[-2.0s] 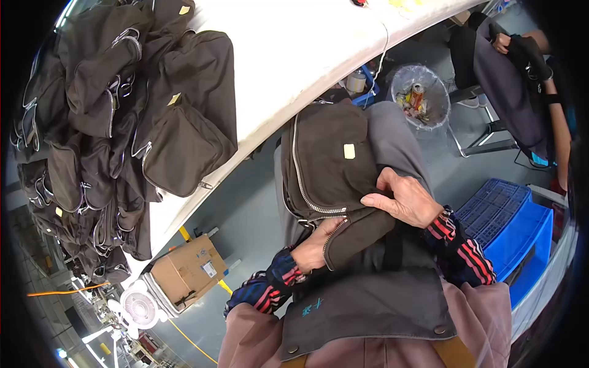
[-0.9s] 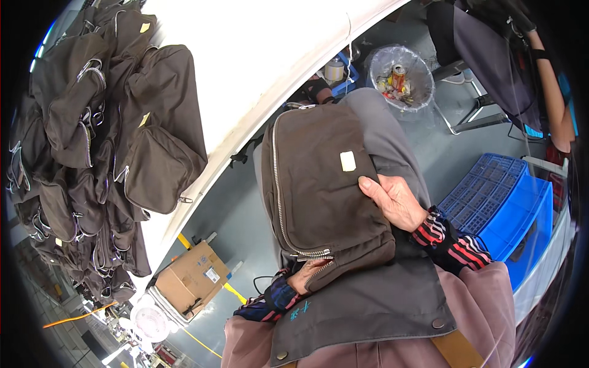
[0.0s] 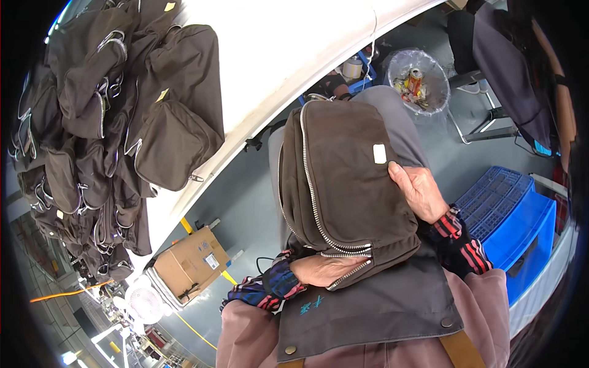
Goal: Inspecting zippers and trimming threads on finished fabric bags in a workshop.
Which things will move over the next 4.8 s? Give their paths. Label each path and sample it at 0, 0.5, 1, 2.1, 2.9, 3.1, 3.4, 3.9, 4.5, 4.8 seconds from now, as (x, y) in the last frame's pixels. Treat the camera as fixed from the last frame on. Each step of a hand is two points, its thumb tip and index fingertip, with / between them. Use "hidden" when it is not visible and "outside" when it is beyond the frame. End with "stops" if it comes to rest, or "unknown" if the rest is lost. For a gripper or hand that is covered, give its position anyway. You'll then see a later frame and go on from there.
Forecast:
dark brown zippered bag with plaid lining: (345, 184) (341, 185) (300, 201) (385, 151) stops
left hand: (339, 276)/(363, 260) (340, 273)/(368, 256) (255, 234)/(284, 237) (453, 190)/(447, 185) (455, 193)/(454, 184) (456, 192)/(453, 184) (460, 189)/(455, 183) (457, 185)/(455, 180) stops
right hand: (391, 167)/(398, 186) (384, 249)/(386, 235) (310, 231)/(325, 232) (464, 174)/(460, 173) (472, 194)/(475, 185) (471, 192)/(477, 186) (471, 194)/(478, 187) (471, 193)/(476, 185) (468, 187)/(476, 185) (478, 190)/(479, 193)

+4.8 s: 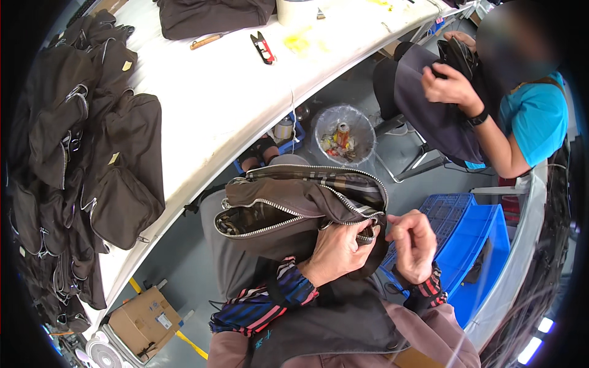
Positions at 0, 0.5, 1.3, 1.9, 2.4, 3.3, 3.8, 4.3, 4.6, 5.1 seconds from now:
dark brown zippered bag with plaid lining: (302, 208) (209, 278) (143, 164) stops
red and black thread snips: (263, 48) (263, 48) (263, 47) (259, 108) (238, 135) (239, 142) (243, 146) (267, 89) (248, 59) (250, 60)
left hand: (372, 231)/(370, 226) (255, 326)/(239, 324) (216, 149)/(211, 155) (215, 150)/(202, 161) (214, 151)/(206, 160) stops
right hand: (395, 228)/(397, 230) (265, 307)/(242, 292) (266, 59)/(270, 47) (264, 115)/(263, 98) (251, 140)/(247, 124) (250, 148)/(246, 133) (254, 150)/(249, 131) (257, 110)/(254, 104) (246, 67)/(252, 42) (235, 142)/(231, 140)

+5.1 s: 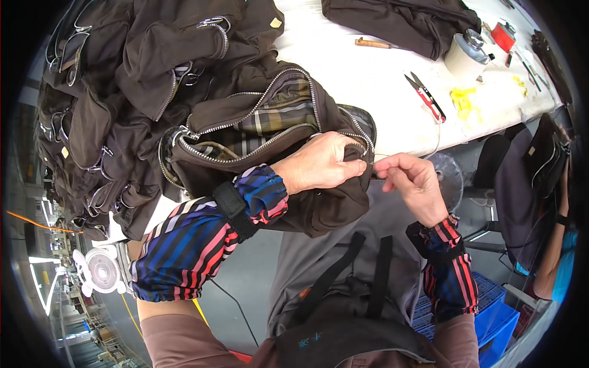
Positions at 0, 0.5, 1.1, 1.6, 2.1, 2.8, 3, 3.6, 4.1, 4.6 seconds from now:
red and black thread snips: (426, 97) (426, 97) (426, 97) (426, 97) (426, 97) (426, 83) (443, 66) (391, 167) stops
left hand: (364, 167)/(347, 171) (363, 166)/(350, 169) (361, 168)/(352, 169) (363, 166)/(356, 167) (363, 165)/(357, 164) (364, 166)/(354, 168) (363, 168)/(352, 167) (363, 167)/(353, 168) (363, 168)/(347, 172) (362, 169)/(348, 171)
right hand: (382, 168)/(377, 163) (382, 172)/(380, 171) (380, 172)/(380, 166) (385, 170)/(385, 161) (387, 184)/(386, 177) (432, 94)/(431, 82) (454, 87)/(450, 80) (399, 179)/(406, 165) stops

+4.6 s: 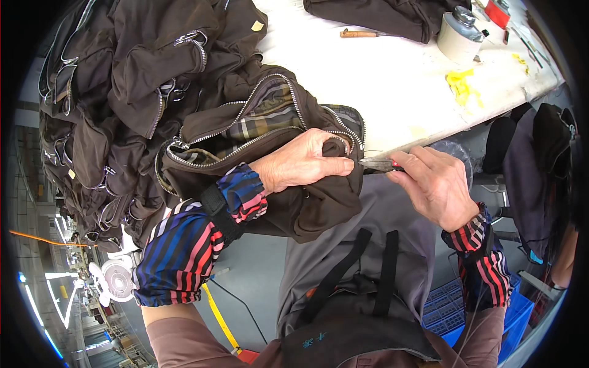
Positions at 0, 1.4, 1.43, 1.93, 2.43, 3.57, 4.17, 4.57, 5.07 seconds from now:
red and black thread snips: (383, 165) (384, 174) (383, 174) (383, 173) (380, 176) (405, 161) (377, 167) (398, 161) (381, 189)
right hand: (398, 177)/(401, 159) (397, 186)/(397, 166) (397, 187)/(396, 166) (399, 185)/(398, 163) (399, 192)/(397, 168) (408, 176)/(413, 160) (368, 170)/(375, 165) (386, 162)/(378, 162) (375, 187)/(378, 190)

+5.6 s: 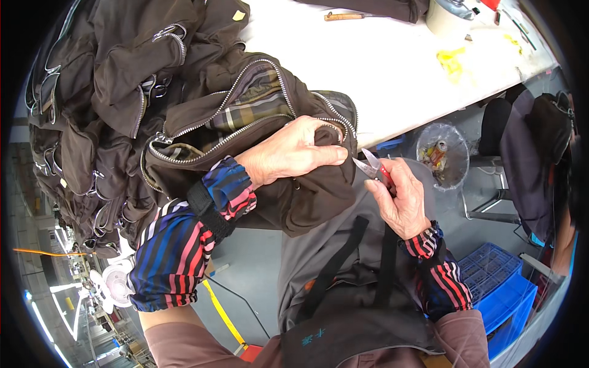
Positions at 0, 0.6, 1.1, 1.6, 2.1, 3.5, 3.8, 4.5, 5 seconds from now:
dark brown zippered bag with plaid lining: (256, 133) (255, 134) (256, 132) (257, 131) (257, 131) (257, 132) (260, 130) (268, 178) (247, 215)
red and black thread snips: (377, 172) (371, 158) (369, 160) (376, 164) (371, 159) (386, 144) (382, 158) (369, 65) (369, 65)
left hand: (347, 158)/(336, 158) (350, 156)/(330, 159) (349, 156)/(333, 158) (351, 156)/(332, 159) (353, 157)/(333, 160) (351, 158)/(333, 160) (350, 157)/(333, 160) (334, 254)/(340, 231) (308, 281)/(315, 271)
right hand: (368, 181)/(376, 166) (381, 171)/(383, 148) (377, 170)/(380, 153) (377, 174)/(380, 154) (378, 170)/(379, 148) (395, 164)/(397, 145) (389, 170)/(392, 148) (404, 67)/(418, 40) (339, 266)/(344, 259)

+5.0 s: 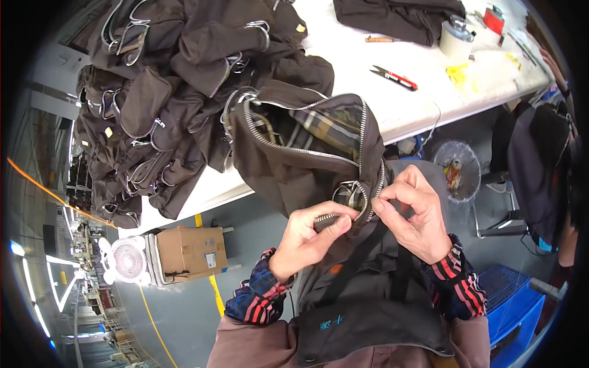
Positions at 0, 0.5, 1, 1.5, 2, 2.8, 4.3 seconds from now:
dark brown zippered bag with plaid lining: (308, 158) (309, 168) (316, 167) (380, 231) (348, 253) (342, 250) (349, 244)
left hand: (350, 222)/(355, 217) (371, 250)/(380, 234) (345, 249)/(343, 229) (357, 257)/(366, 232) (346, 288)/(336, 285) (362, 296)/(359, 293) (350, 260)/(342, 224)
right hand: (377, 207)/(382, 199) (379, 178)/(382, 184) (385, 186)/(376, 174) (433, 203)/(442, 155) (383, 242)/(388, 221) (402, 257)/(400, 265) (387, 257)/(390, 268)

